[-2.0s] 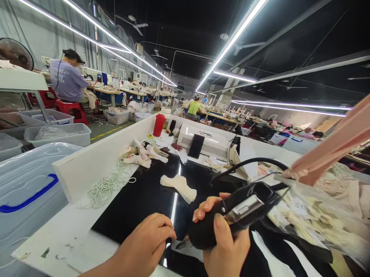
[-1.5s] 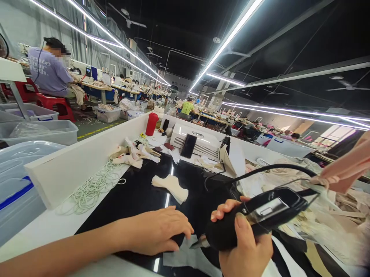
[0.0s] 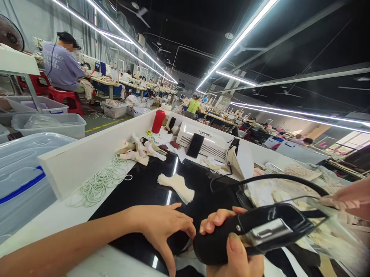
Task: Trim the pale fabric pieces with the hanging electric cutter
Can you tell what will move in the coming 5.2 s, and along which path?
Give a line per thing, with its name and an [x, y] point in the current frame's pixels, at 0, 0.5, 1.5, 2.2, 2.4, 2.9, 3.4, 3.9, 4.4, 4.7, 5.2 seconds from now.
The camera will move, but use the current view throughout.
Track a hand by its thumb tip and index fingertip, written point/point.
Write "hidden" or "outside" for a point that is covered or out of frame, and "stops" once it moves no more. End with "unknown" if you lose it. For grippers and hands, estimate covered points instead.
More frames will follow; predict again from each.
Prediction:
black electric cutter: [253, 233] [283, 236] [267, 226] [259, 230] [264, 233] [267, 247] [299, 242] [276, 239] [268, 233] [278, 238] [269, 242]
sheer pale fabric piece: [188, 262] [193, 249] [186, 241] [185, 245] [186, 245] [185, 246] [197, 246] [197, 246] [194, 245] stops
left hand: outside/[198, 247] [176, 260]/[182, 250] outside/[197, 240] outside/[198, 245] outside/[199, 243] outside/[199, 240] [190, 249]/[190, 259] [186, 256]/[196, 258] [186, 257]/[196, 254] [184, 271]/[199, 263] outside/[198, 262]
right hand: [232, 226]/[236, 212] [259, 221]/[265, 213] [244, 215]/[253, 209] [238, 219]/[247, 211] [240, 222]/[248, 214] [245, 234]/[247, 222] [272, 227]/[285, 227] [252, 225]/[261, 219] [246, 220]/[255, 215] [254, 224]/[263, 219] [247, 228]/[253, 221]

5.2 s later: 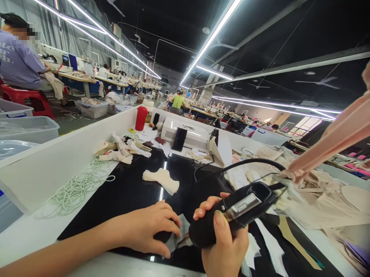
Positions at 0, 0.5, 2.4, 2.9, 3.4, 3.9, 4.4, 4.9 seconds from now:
black electric cutter: [233, 213] [241, 215] hidden [281, 198] stops
sheer pale fabric piece: [178, 232] [181, 235] [176, 229] [177, 230] [166, 199] [163, 178] [166, 181] [160, 177]
left hand: [172, 263]/[182, 244] [171, 268]/[179, 246] [175, 235]/[180, 224] [175, 228]/[177, 226] [165, 196]/[165, 189] [160, 168]/[165, 162] [159, 172]/[164, 168] [194, 224]/[203, 228]

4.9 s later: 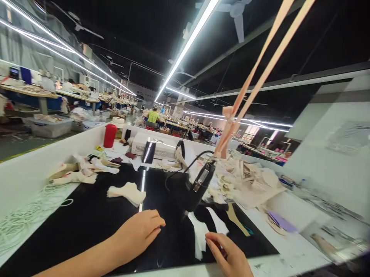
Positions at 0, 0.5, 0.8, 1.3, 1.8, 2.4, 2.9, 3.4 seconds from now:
sheer pale fabric piece: [199, 232] [199, 232] [199, 232] [200, 233] [202, 229] [223, 226] [157, 252] [129, 248]
left hand: [156, 228]/[165, 230] [186, 249]/[193, 257] [189, 254]/[193, 260] [187, 254]/[191, 257] [188, 253]/[191, 257] [189, 256]/[192, 264] unknown
right hand: [208, 242]/[206, 242] [206, 259]/[200, 249] [206, 256]/[198, 254] [208, 255]/[199, 255] [215, 215]/[212, 221] [238, 210]/[234, 215] [152, 227]/[150, 237] [184, 230]/[180, 234]

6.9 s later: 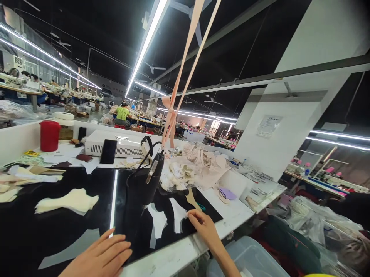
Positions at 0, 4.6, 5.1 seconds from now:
sheer pale fabric piece: [178, 214] [104, 276] outside
left hand: [126, 260]/[138, 254] outside [89, 270]/outside

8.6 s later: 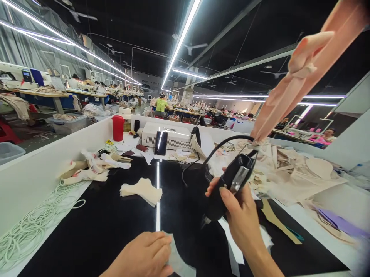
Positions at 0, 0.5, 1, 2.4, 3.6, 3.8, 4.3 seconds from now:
black electric cutter: [230, 185] [201, 193] [204, 193] [225, 207] [246, 223] [246, 224] [248, 226]
sheer pale fabric piece: [177, 259] [176, 257] [177, 257] [178, 260] [166, 255] stops
sheer pale fabric piece: [177, 259] [176, 256] [177, 257] [178, 260] [166, 255] stops
left hand: [172, 263]/[172, 251] [176, 268]/[167, 254] [175, 269]/[168, 254] [176, 270]/[173, 256] [193, 273]/[191, 270] [193, 269]/[191, 276] [189, 268]/outside
right hand: [219, 185]/[222, 175] [185, 191]/[196, 181] [189, 190]/[194, 187] [213, 205]/[221, 189] [228, 220]/[234, 203] [227, 222]/[231, 215] [227, 224]/[231, 219]

